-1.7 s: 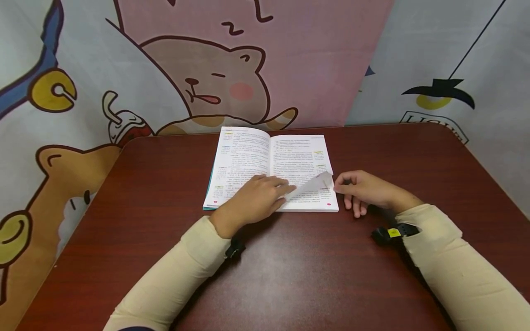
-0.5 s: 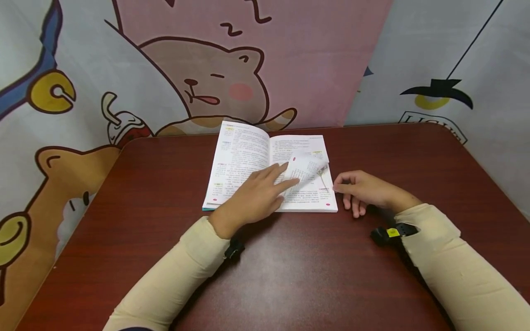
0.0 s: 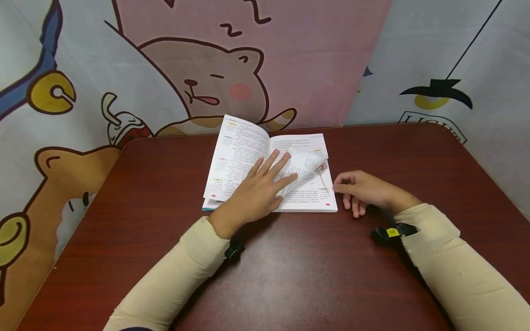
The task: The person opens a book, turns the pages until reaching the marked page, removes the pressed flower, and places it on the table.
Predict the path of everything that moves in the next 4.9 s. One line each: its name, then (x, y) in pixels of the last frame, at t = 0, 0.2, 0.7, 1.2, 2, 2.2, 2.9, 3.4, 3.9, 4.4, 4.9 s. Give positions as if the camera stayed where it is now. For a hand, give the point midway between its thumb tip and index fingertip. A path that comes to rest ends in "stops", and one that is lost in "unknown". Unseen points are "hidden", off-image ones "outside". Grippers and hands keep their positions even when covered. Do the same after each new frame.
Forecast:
left hand: (295, 187) (294, 187) (293, 187) (291, 189) (288, 189) (288, 189) (287, 187) (286, 185) (284, 185) (285, 188) (287, 190)

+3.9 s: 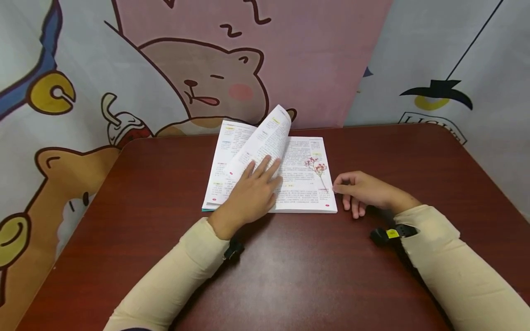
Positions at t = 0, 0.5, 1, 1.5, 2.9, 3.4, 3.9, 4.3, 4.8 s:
right hand: (339, 192) (339, 192) (339, 193) (339, 190) (332, 170) stops

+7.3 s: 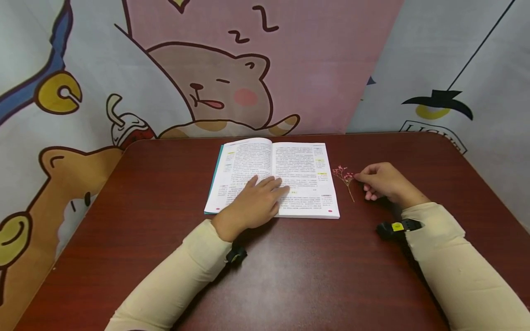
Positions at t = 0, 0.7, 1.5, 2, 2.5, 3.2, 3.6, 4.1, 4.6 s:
left hand: (290, 195) (290, 195) (282, 198) (274, 201) (270, 202) (264, 196) (261, 189) (266, 184) (267, 184)
right hand: (362, 179) (348, 188) (342, 197) stops

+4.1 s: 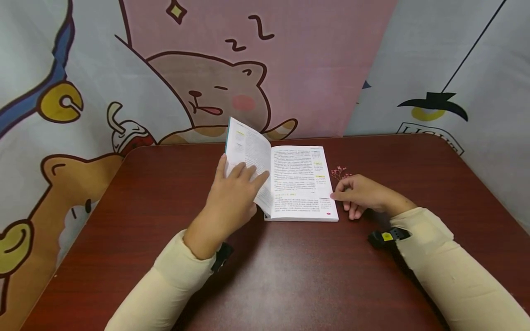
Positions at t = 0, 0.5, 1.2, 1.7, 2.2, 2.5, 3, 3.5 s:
paperback book with teal and white cover: (273, 179) (277, 178) (288, 178) (297, 179) stops
left hand: (264, 187) (265, 187) (283, 180) (289, 168) (296, 179) (303, 192) (304, 201) (302, 207)

